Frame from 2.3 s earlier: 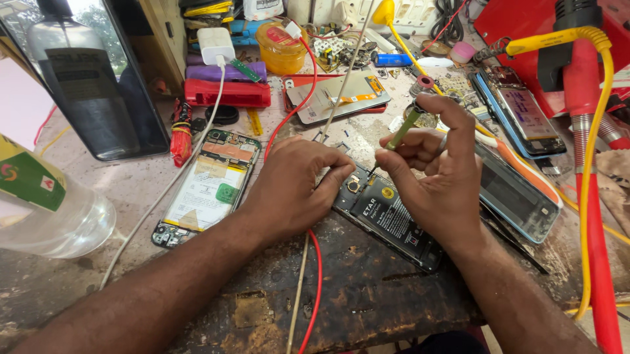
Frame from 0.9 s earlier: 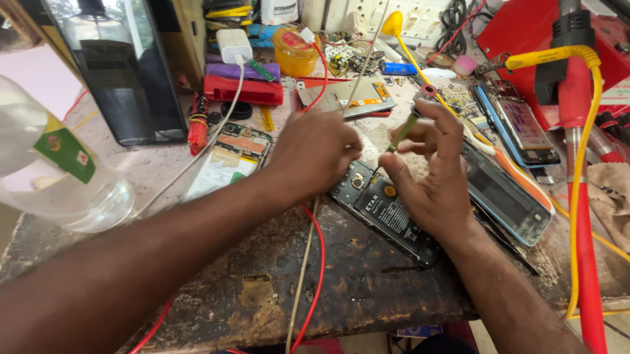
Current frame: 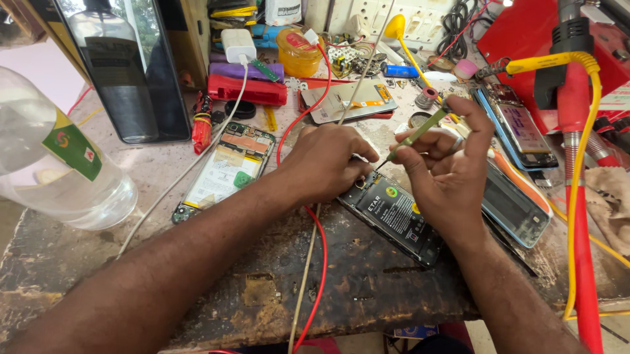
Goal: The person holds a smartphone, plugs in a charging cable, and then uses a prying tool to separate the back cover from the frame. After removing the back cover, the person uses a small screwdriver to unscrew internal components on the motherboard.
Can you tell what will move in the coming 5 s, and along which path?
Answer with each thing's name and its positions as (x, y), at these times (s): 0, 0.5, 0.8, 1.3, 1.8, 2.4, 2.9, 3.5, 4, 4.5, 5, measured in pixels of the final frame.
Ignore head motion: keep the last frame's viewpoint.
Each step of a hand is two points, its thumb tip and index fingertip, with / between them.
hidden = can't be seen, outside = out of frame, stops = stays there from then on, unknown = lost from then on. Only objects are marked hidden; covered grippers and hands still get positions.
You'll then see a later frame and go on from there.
green precision screwdriver: (415, 135) (420, 132) (392, 156) (382, 164) (370, 175) (374, 173) (371, 175) (379, 167) (386, 161) (416, 140) (441, 133)
opened smartphone with black battery: (391, 213) (390, 213) (382, 213) (376, 213) (373, 205) (375, 210) (377, 210) (381, 205) (379, 212) (387, 212) (394, 213)
left hand: (371, 170)/(374, 161) (367, 156)/(377, 155) (345, 212)/(358, 149) (340, 220)/(351, 145) (339, 215)/(354, 143) (336, 218)/(347, 200) (340, 213)/(352, 201) (339, 211)/(352, 200) (343, 216)/(353, 201) (331, 221)/(336, 212) (344, 229)/(344, 227)
right hand: (400, 152)/(447, 103) (405, 143)/(460, 101) (376, 182)/(414, 124) (363, 194)/(399, 138) (363, 199)/(387, 152) (368, 189)/(393, 143) (368, 190)/(392, 146) (369, 192)/(397, 142) (379, 181)/(413, 130) (403, 153)/(459, 110) (429, 144)/(495, 103)

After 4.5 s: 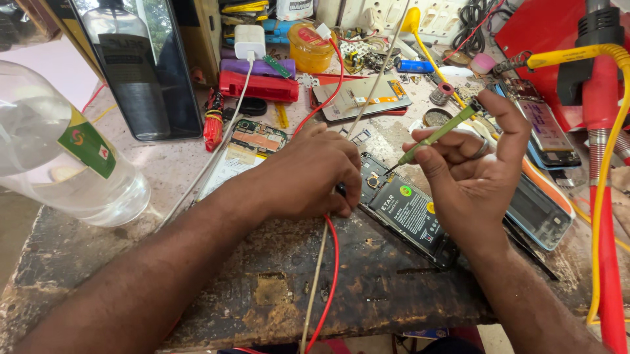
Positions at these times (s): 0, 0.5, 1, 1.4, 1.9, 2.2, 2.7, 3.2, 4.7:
green precision screwdriver: (434, 137) (460, 129) (468, 121) (440, 132) (394, 136) (385, 156) (382, 166) (385, 164) (387, 168)
left hand: (344, 219)/(349, 210) (358, 227)/(357, 225) (384, 160)/(391, 161) (336, 167)/(343, 167) (334, 210)/(339, 185) (341, 212)/(342, 184) (341, 211)/(345, 195) (345, 212)/(345, 193) (348, 212)/(357, 198)
right hand: (420, 150)/(480, 105) (447, 140)/(519, 98) (451, 125)/(525, 92) (425, 143)/(482, 97) (376, 158)/(412, 101) (373, 182)/(401, 129) (365, 194)/(398, 138) (363, 193)/(402, 137) (374, 181)/(407, 137)

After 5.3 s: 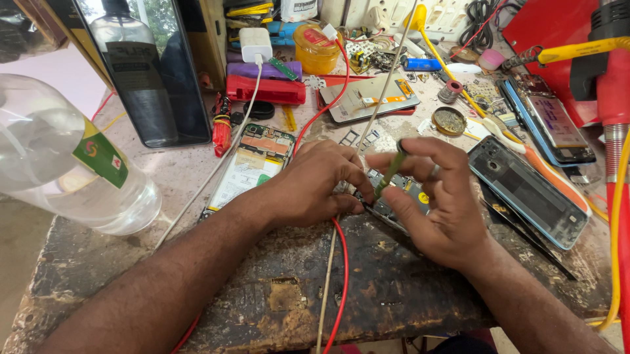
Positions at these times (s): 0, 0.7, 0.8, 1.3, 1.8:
green precision screwdriver: (390, 172) (411, 156) (400, 160) (391, 163) (383, 160)
left hand: (360, 215)/(366, 201) (358, 190)/(361, 184) stops
right hand: (382, 200)/(411, 147) (396, 174)/(447, 125) (387, 182)/(428, 132) (378, 187)/(412, 139) (364, 188)/(399, 137)

